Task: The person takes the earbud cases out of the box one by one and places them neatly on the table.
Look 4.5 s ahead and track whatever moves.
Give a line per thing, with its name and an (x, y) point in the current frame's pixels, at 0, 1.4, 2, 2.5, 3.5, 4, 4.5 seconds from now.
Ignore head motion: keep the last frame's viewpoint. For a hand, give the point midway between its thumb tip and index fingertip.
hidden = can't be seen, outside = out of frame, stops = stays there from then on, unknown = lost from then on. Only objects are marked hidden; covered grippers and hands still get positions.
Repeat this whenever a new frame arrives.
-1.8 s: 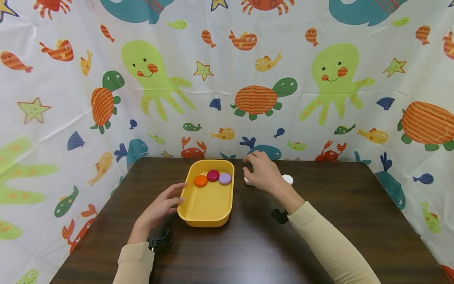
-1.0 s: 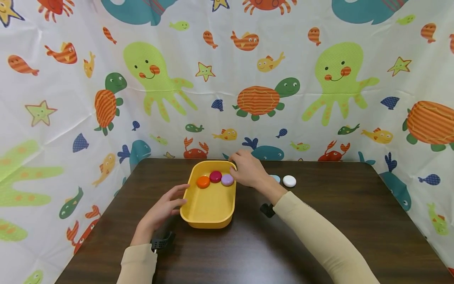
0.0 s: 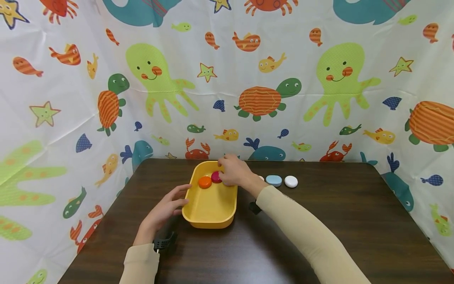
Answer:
right hand: (206, 169) (200, 184) (201, 185) (201, 188) (197, 195) stops

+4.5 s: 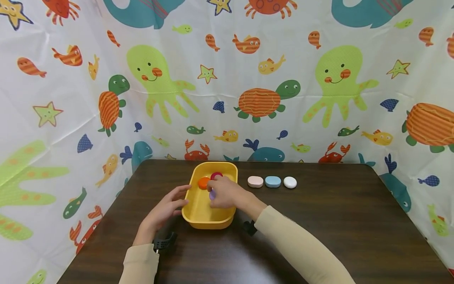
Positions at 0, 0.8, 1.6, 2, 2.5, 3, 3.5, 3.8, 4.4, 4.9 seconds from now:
lavender earbud case: (213, 195) (223, 192) (236, 186) (245, 184) (250, 185) (251, 189) (252, 192) (252, 194) stops
right hand: (196, 196) (206, 193) (219, 187) (227, 185) (232, 186) (234, 189) (235, 193) stops

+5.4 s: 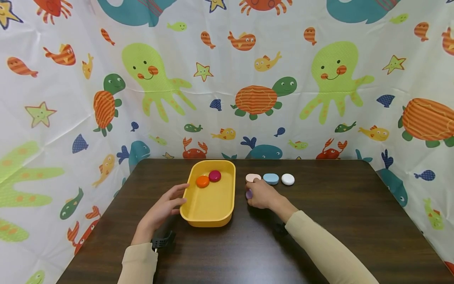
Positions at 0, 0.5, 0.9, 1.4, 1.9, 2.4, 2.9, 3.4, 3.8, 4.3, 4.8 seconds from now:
right hand: (233, 194) (232, 189) (229, 185) (221, 181) (210, 178) (203, 173) (198, 171) (195, 175) (196, 179) (196, 183) (196, 185)

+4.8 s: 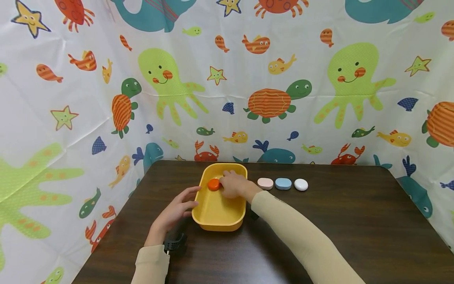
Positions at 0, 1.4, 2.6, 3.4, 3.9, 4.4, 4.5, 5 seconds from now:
magenta earbud case: (222, 186) (221, 192) (223, 198) (233, 198) (242, 195) (252, 192) (254, 191) (264, 190)
right hand: (208, 187) (209, 196) (207, 199) (217, 198) (225, 196) (235, 192) (237, 192) (247, 191)

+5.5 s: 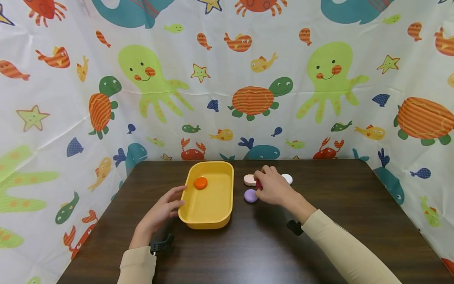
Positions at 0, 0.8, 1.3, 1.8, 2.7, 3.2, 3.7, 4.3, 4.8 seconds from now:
magenta earbud case: (259, 185) (265, 189) (267, 192) (267, 193) (267, 193) hidden hidden hidden hidden
right hand: (242, 185) (249, 191) (251, 194) (251, 196) (250, 191) (243, 189) (233, 187) (221, 183) (212, 181)

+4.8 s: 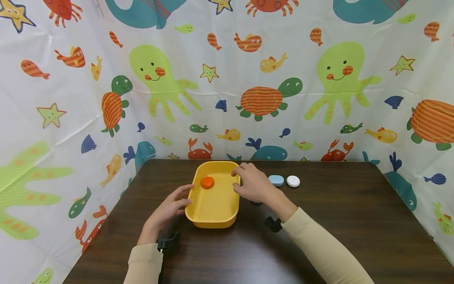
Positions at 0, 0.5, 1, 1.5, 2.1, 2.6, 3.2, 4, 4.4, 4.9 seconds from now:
right hand: (219, 180) (210, 175) (204, 170) (197, 168) (190, 165) (187, 176) (187, 182) (191, 190) (192, 189) (191, 185)

